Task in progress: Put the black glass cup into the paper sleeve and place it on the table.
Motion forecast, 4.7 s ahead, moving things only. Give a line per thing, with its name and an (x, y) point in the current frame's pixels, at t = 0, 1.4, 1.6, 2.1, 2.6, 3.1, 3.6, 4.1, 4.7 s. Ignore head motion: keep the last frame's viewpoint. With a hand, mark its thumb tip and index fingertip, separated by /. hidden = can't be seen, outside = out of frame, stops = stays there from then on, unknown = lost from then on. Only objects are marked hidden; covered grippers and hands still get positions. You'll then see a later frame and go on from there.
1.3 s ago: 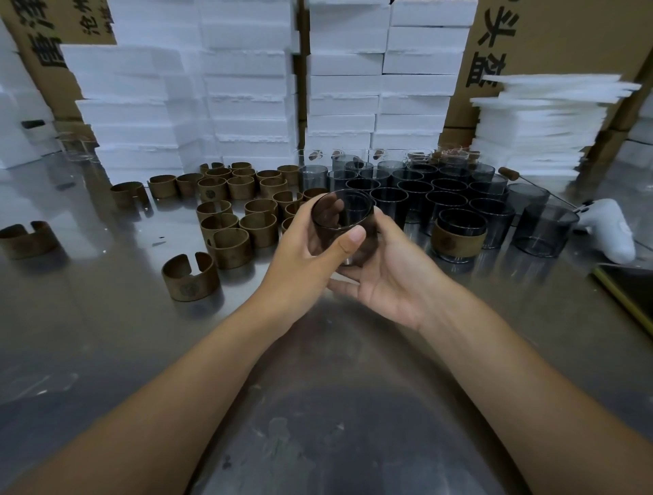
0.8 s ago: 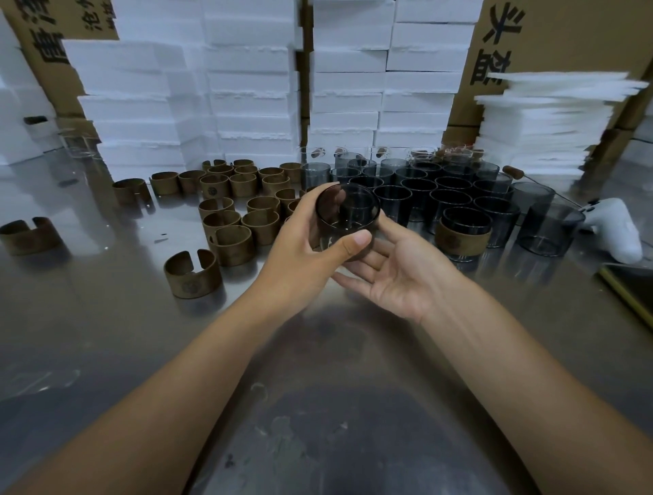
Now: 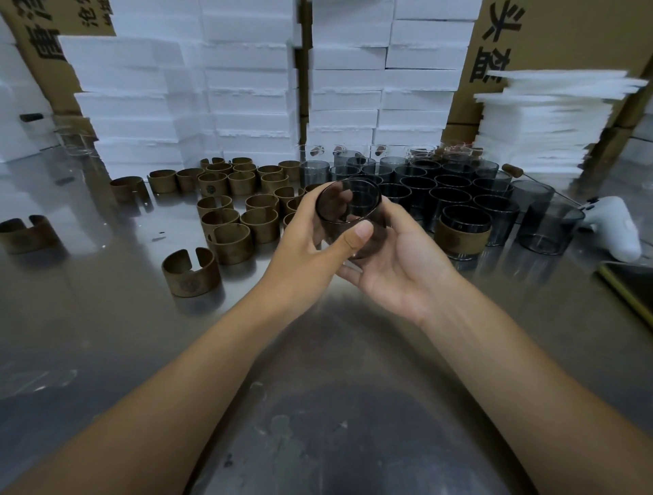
black glass cup: (350, 215) (351, 223) (352, 221) (347, 220) (341, 228) (339, 223) (342, 215) (338, 206) (346, 207)
left hand: (369, 229)/(358, 186) (369, 240)/(356, 195) (371, 236)/(355, 190) (365, 239)/(352, 191) (357, 219)/(347, 203) (346, 212)/(353, 222) (333, 202)/(359, 213) (314, 185)/(354, 192) (337, 202)/(346, 204)
right hand: (373, 199)/(334, 207) (372, 210)/(355, 212) (370, 207)/(338, 208) (364, 212)/(339, 236) (369, 199)/(341, 217) (342, 198)/(326, 220) (349, 199)/(335, 207) (359, 188)/(329, 203) (345, 196)/(342, 196)

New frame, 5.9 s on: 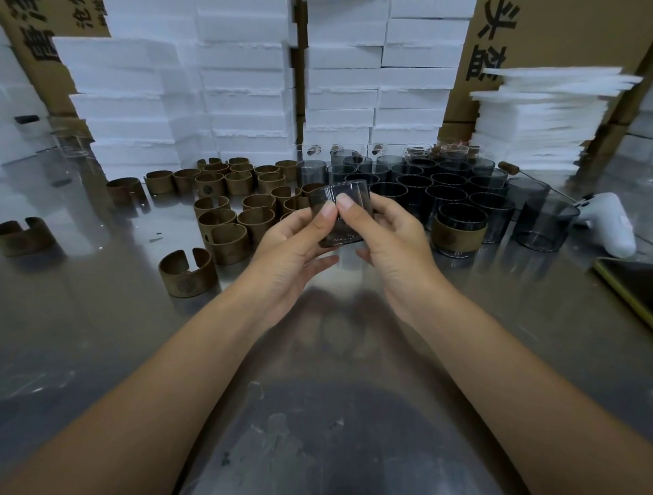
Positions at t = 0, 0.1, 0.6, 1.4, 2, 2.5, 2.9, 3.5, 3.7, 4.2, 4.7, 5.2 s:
black glass cup: (341, 213) (342, 211) (340, 205) (340, 215) (340, 207) (352, 224) (327, 207) (360, 202) (357, 205) (348, 215) stops
brown paper sleeve: (228, 244) (228, 244) (228, 244) (228, 244) (228, 244) (228, 244) (228, 244) (258, 228) (268, 222) (291, 209) (320, 201) (336, 199)
left hand: (335, 207)/(344, 210) (331, 206)/(346, 207) (319, 200)/(347, 202) (333, 208)/(347, 212) (321, 202)/(349, 209) (358, 234)/(354, 207) (335, 199)/(344, 219) (264, 246)/(235, 229) (240, 252)/(231, 248) (298, 197)/(297, 213) (321, 211)/(316, 179) (355, 220)/(323, 163)
right hand: (335, 199)/(339, 194) (335, 198)/(343, 191) (363, 186)/(342, 186) (336, 203)/(328, 209) (361, 190)/(342, 192) (372, 196)/(350, 226) (335, 204)/(337, 210) (374, 193)/(355, 216) (369, 198)/(359, 226) (352, 212)/(349, 228) (348, 212)/(345, 231) (363, 197)/(347, 207)

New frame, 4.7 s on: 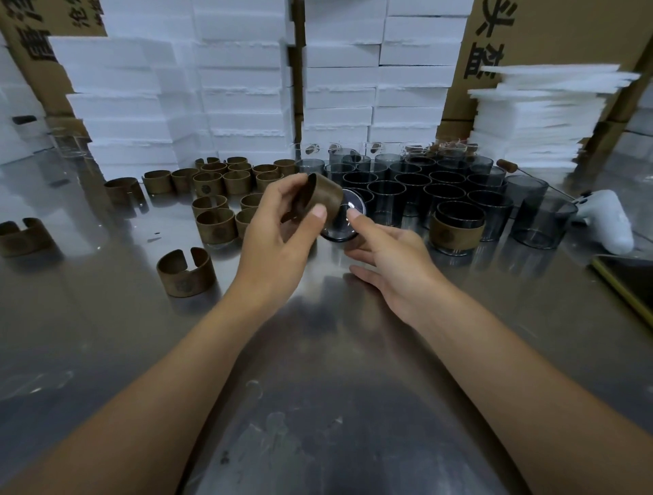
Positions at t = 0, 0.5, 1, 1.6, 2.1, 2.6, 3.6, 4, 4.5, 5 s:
black glass cup: (345, 215) (344, 214) (347, 221) (352, 227) (351, 225) (350, 226) (343, 212) (345, 209) (348, 212) (343, 215)
brown paper sleeve: (317, 199) (334, 197) (342, 204) (346, 207) (349, 204) (349, 210) (342, 205) (345, 207) (348, 219) (338, 222)
left hand: (319, 210)/(314, 178) (353, 218)/(321, 161) (365, 227)/(330, 170) (330, 205)/(333, 171) (331, 207)/(354, 203) (330, 212)/(354, 206) (323, 208)/(332, 201) (325, 212)/(334, 210) (331, 221)/(326, 212) (322, 222)/(324, 206)
right hand: (346, 211)/(343, 229) (361, 196)/(345, 205) (369, 179)/(336, 192) (354, 202)/(351, 195) (357, 200)/(345, 195) (353, 205)/(341, 197) (370, 185)/(341, 200) (374, 180)/(340, 203) (372, 190)/(345, 210) (367, 201)/(335, 217)

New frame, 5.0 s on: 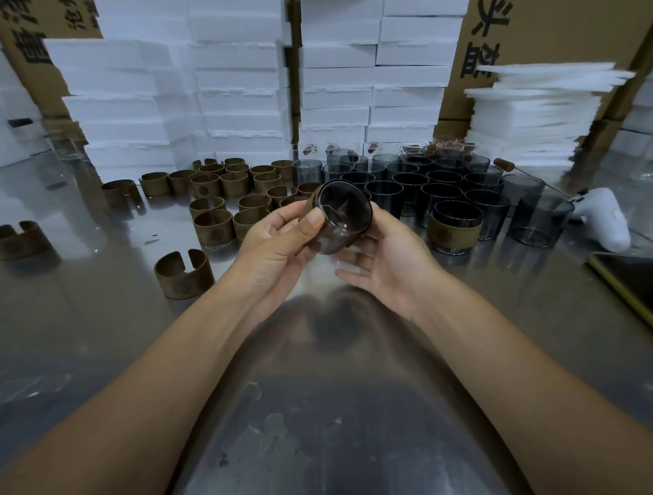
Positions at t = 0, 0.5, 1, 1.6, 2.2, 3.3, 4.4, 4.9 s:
black glass cup: (340, 215) (353, 214) (342, 216) (376, 232) (400, 227) (444, 226) stops
brown paper sleeve: (336, 223) (350, 200) (341, 218) (375, 243) (396, 236) (443, 236) stops
black glass cup: hidden hidden hidden (349, 211) (349, 211) (349, 211) (341, 232) (359, 220)
left hand: (319, 223)/(321, 207) (328, 214)/(336, 211) (319, 217)/(325, 202) (319, 226)/(328, 207) (327, 227)/(338, 212) (324, 233)/(332, 222) (329, 219)/(337, 202) (349, 230)/(350, 195)
right hand: (364, 201)/(332, 218) (360, 193)/(359, 192) (352, 194)/(351, 185) (349, 239)/(379, 188) (386, 234)/(406, 188) (374, 238)/(358, 199) (317, 244)/(332, 217) (329, 224)/(352, 207)

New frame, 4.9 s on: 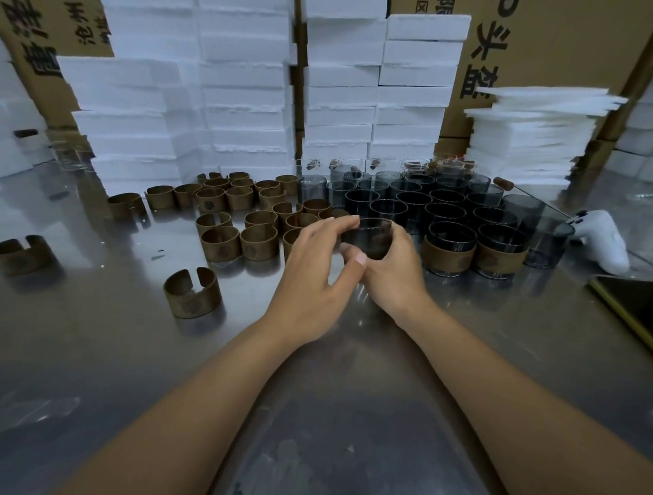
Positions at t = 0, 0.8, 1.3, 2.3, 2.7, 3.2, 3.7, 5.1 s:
black glass cup: (366, 241) (357, 242) (365, 245) (378, 238) (367, 240) (376, 247) (371, 241) (338, 239)
left hand: (358, 252)/(358, 217) (364, 242)/(351, 206) (385, 248)/(379, 212) (363, 249)/(363, 215) (362, 242)/(357, 203) (396, 258)/(394, 218) (365, 250)/(365, 222) (355, 247)/(333, 209)
right hand: (336, 244)/(358, 227) (330, 258)/(350, 225) (335, 259)/(345, 230) (348, 242)/(373, 218) (337, 252)/(359, 224) (342, 252)/(356, 230) (342, 248)/(362, 226) (364, 236)/(357, 232)

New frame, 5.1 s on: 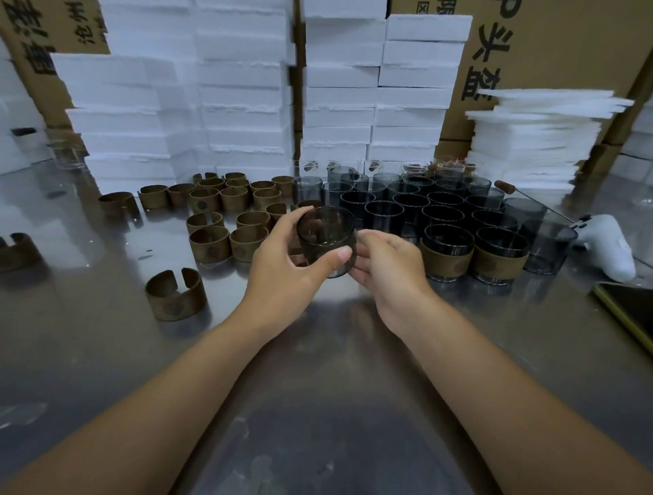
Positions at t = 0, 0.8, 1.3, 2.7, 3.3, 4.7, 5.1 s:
left hand: (345, 249)/(323, 209) (340, 248)/(320, 211) (337, 263)/(326, 213) (334, 260)/(314, 203) (329, 242)/(326, 222) (300, 214)/(336, 227) (303, 212)/(332, 229)
right hand: (357, 238)/(349, 233) (352, 222)/(313, 232) (351, 234)/(328, 251) (348, 230)/(318, 253) (346, 220)/(326, 232) (343, 215)/(326, 229) (334, 211)/(314, 231)

